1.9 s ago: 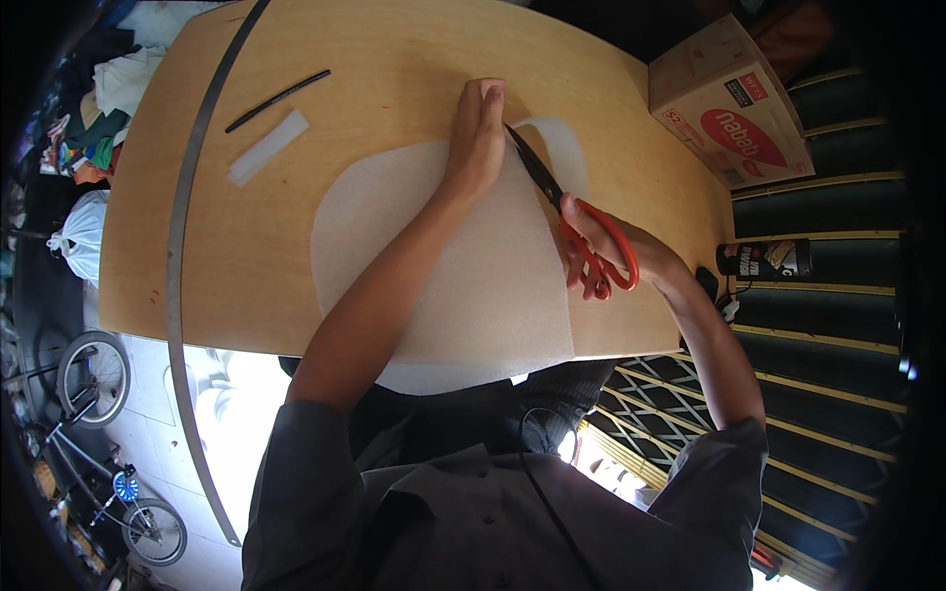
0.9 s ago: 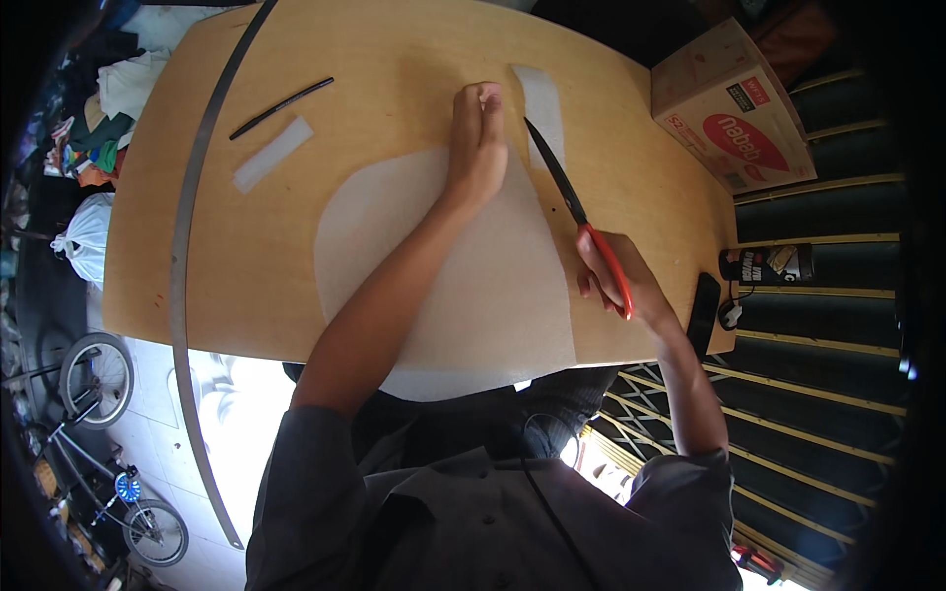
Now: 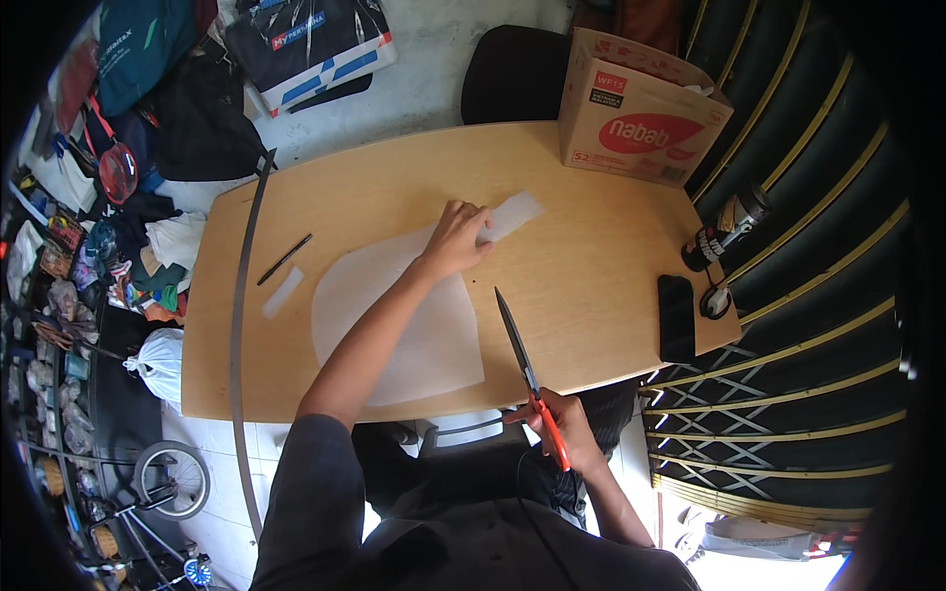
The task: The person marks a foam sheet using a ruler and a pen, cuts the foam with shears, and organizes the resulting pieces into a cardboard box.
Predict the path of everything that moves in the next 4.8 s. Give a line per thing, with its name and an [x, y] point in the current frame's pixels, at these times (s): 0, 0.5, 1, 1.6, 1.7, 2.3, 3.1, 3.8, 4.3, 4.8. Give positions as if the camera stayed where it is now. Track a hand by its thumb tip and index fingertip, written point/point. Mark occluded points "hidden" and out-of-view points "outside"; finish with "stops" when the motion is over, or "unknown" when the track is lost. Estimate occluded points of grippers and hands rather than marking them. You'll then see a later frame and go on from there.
red-handled shears: [535, 393] [542, 405] [502, 417] [494, 454] [495, 454] [498, 452] [500, 452] [495, 448] [490, 440] [490, 436]
large rounded foam sheet: [402, 318] [390, 328] [421, 272] [437, 268] stops
white foam strip: [506, 219] [412, 279] [405, 307] [420, 388] [425, 388] [442, 386] [445, 385] stops
left hand: [487, 242]/[489, 225] [408, 301]/[393, 280] [424, 322]/[400, 288] [419, 384]/[413, 361] [424, 387]/[417, 364] [438, 386]/[428, 373] [439, 383]/[431, 376] [444, 387]/[435, 378] stops
right hand: [522, 413]/[527, 415] [545, 433]/[538, 443] [507, 446]/[500, 443] [499, 493]/[498, 472] [502, 490]/[500, 473] [490, 478]/[507, 479] [492, 476]/[503, 481] [490, 469]/[505, 477] [490, 460]/[494, 468] [483, 453]/[490, 466]

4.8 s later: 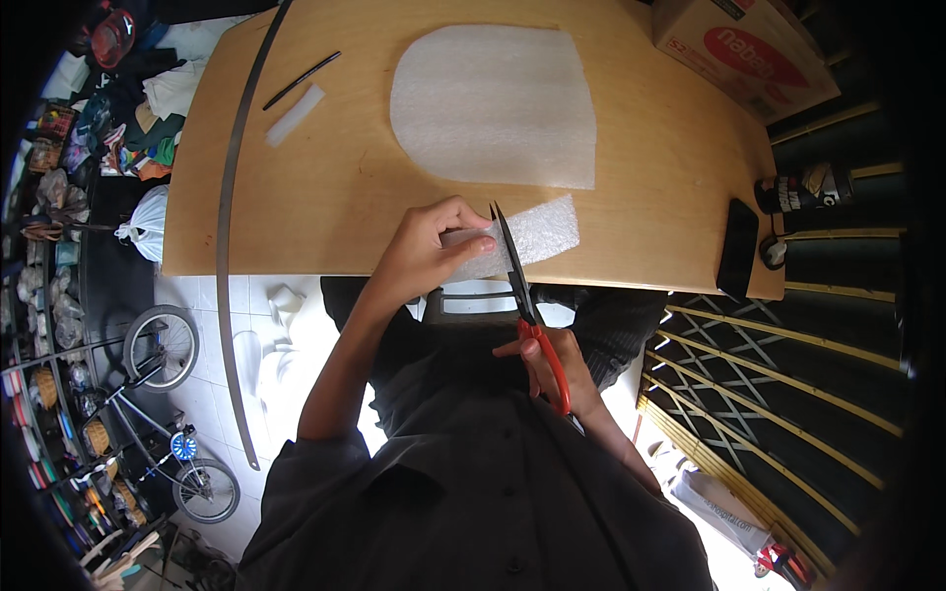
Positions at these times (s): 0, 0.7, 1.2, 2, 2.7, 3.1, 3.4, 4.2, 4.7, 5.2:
red-handled shears: [529, 316] [530, 308] [508, 330] [518, 325] [509, 328] [509, 328] [511, 324] [515, 323] [515, 311] [514, 309]
white foam strip: [508, 239] [465, 221] [472, 210] [477, 207] [479, 209] [479, 210] [481, 221] [490, 224] stops
left hand: [491, 244]/[482, 232] [456, 194]/[454, 187] [458, 201]/[455, 205] [476, 229]/[470, 235] [477, 229]/[469, 237] [481, 231]/[471, 240] [479, 238]/[467, 250] [480, 221]/[472, 238] [488, 232]/[477, 245] [482, 233]/[474, 243]
right hand: [525, 337]/[517, 351] [510, 343]/[517, 319] [488, 372]/[496, 333] [506, 360]/[507, 342] [482, 357]/[500, 341] [486, 352]/[499, 352] [496, 350]/[500, 350] [492, 343]/[504, 358] [501, 334]/[501, 330] [493, 327]/[507, 342]

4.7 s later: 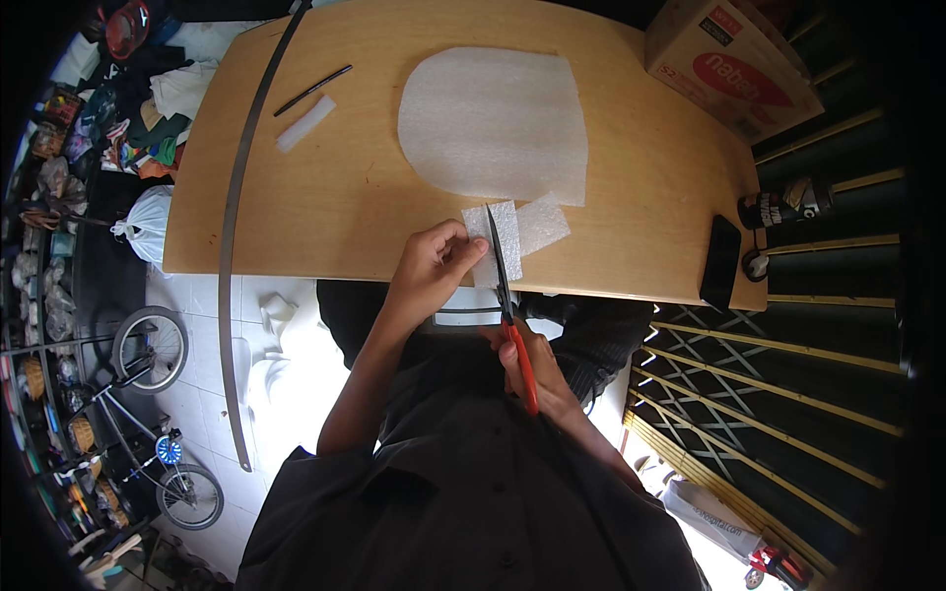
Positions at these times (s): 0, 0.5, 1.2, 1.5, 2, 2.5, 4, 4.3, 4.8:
red-handled shears: [508, 319] [507, 317] [500, 306] [495, 304] [494, 316] [547, 318] [559, 313] [551, 347] [534, 366]
white foam strip: [492, 242] [487, 241] [477, 242] [471, 244] [442, 243] [487, 239] [355, 202] stops
small rectangular foam piece: [542, 223] [542, 223] [542, 223] [542, 223] [542, 223] [542, 223] [508, 223] [482, 249] [473, 248]
left hand: [485, 244]/[474, 256] [479, 244]/[471, 254] [468, 226]/[455, 242] [465, 227]/[453, 242] [446, 223]/[443, 234] [488, 224]/[476, 220] [488, 244]/[499, 225] [459, 266]/[474, 252] [475, 289]/[470, 272]
right hand: [496, 339]/[494, 338] [488, 333]/[500, 349] [481, 322]/[494, 341] [476, 319]/[482, 332] [477, 337]/[484, 343] [553, 344]/[516, 342] [567, 346]/[535, 327] [555, 370]/[536, 371] [530, 386]/[526, 396]

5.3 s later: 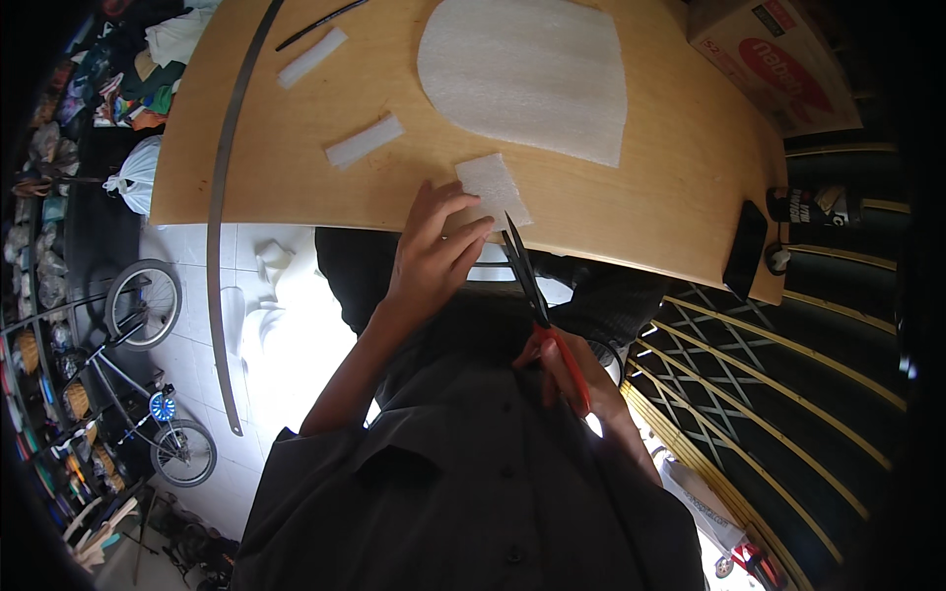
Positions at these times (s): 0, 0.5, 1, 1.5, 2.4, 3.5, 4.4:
red-handled shears: [544, 325] [538, 318] [536, 314] [534, 319] [538, 312] [536, 293] [530, 281]
small rectangular foam piece: [494, 194] [506, 204] [513, 201] [515, 189] [526, 205] [531, 213] [520, 202]
left hand: [483, 238]/[491, 224] [486, 249]/[502, 234] [485, 232]/[476, 229] [509, 228]/[506, 242] [521, 242]/[506, 261] [520, 221]/[503, 238] [511, 192]/[498, 211]
right hand: [541, 341]/[532, 358] [542, 328]/[523, 353] [533, 324]/[521, 346] [509, 345]/[524, 340] [512, 326]/[514, 326] [527, 311]/[508, 315] [508, 288]/[508, 311]

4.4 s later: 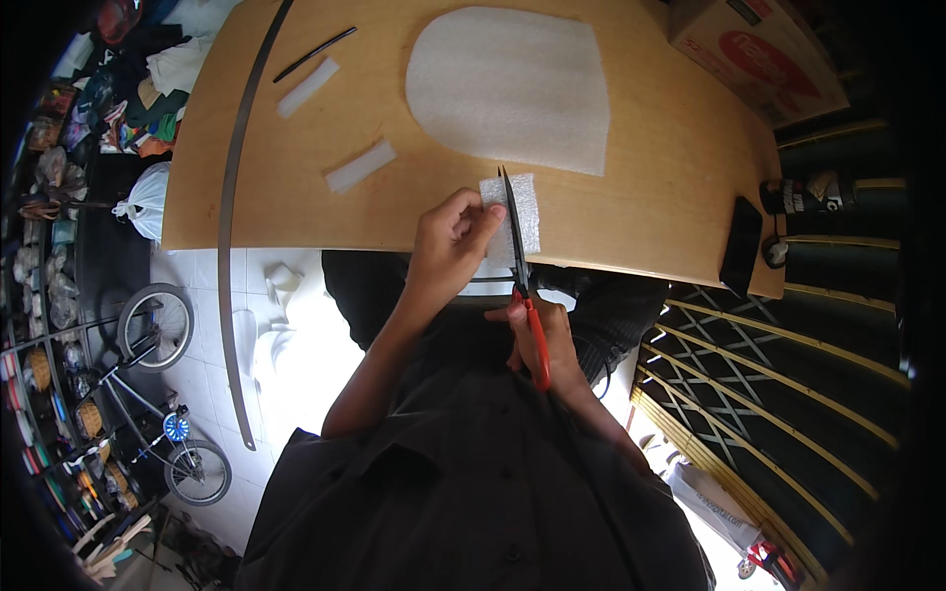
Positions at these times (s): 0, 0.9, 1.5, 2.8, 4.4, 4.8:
red-handled shears: [525, 293] [523, 266] [566, 277] [566, 288] [531, 294] [547, 282]
white foam strip: [361, 165] [361, 165] [361, 165] [361, 165] [319, 78] [317, 77]
small rectangular foam piece: [510, 217] [508, 214] [525, 206] [480, 200] [322, 77] [319, 77]
left hand: [500, 209]/[489, 227] [498, 203]/[490, 220] [528, 195]/[511, 197] [466, 217]/[463, 198] [324, 89]/[310, 72] [318, 90]/[307, 56]
right hand: [503, 300]/[506, 322] [514, 265]/[500, 300] [581, 283]/[541, 323] [576, 293]/[523, 312] [539, 293]/[514, 320] [531, 285]/[542, 303]

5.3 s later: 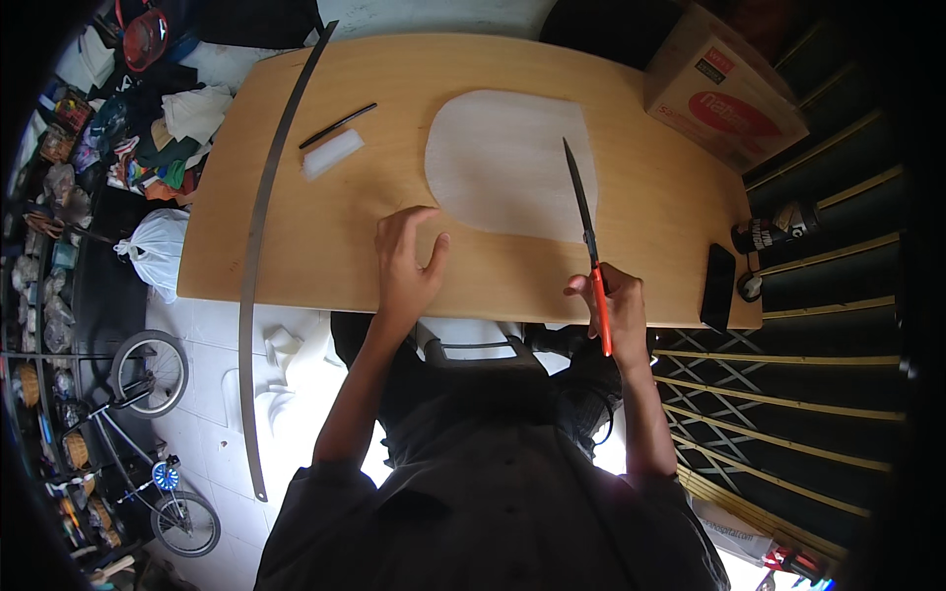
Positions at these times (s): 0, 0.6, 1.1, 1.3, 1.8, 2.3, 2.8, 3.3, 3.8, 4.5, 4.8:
red-handled shears: [594, 260] [654, 199] [666, 193] [669, 193] [665, 265] stops
large rounded foam sheet: [510, 163] [523, 170] [535, 188] [546, 184] [525, 181] stops
cardboard box with red logo: [721, 93] [721, 93] [721, 93] [721, 93] [721, 93] [723, 92] [684, 43] [608, 67] [627, 86] [642, 65] [680, 83]
stack of white foam sheets: hidden hidden hidden hidden hidden hidden [621, 51] [621, 51] [621, 51] [707, 83] [611, 120]
left hand: [442, 236]/[433, 211] [473, 236]/[455, 224] [453, 231]/[444, 211] [484, 251]/[473, 219] [469, 244]/[463, 215] [472, 242]/[467, 213] [480, 236]/[470, 213] [546, 211]/[559, 177] [545, 254]/[573, 231] [585, 242]/[571, 181] [568, 225]/[533, 155]
right hand: [569, 275]/[583, 290] [624, 213]/[640, 225] [626, 209]/[641, 219] [626, 217]/[634, 221] [639, 198]/[654, 202] [694, 52]/[723, 42] [687, 98]/[717, 90] [644, 238]/[665, 211] [671, 99]/[719, 59] [668, 133]/[673, 84] [644, 212]/[636, 132]

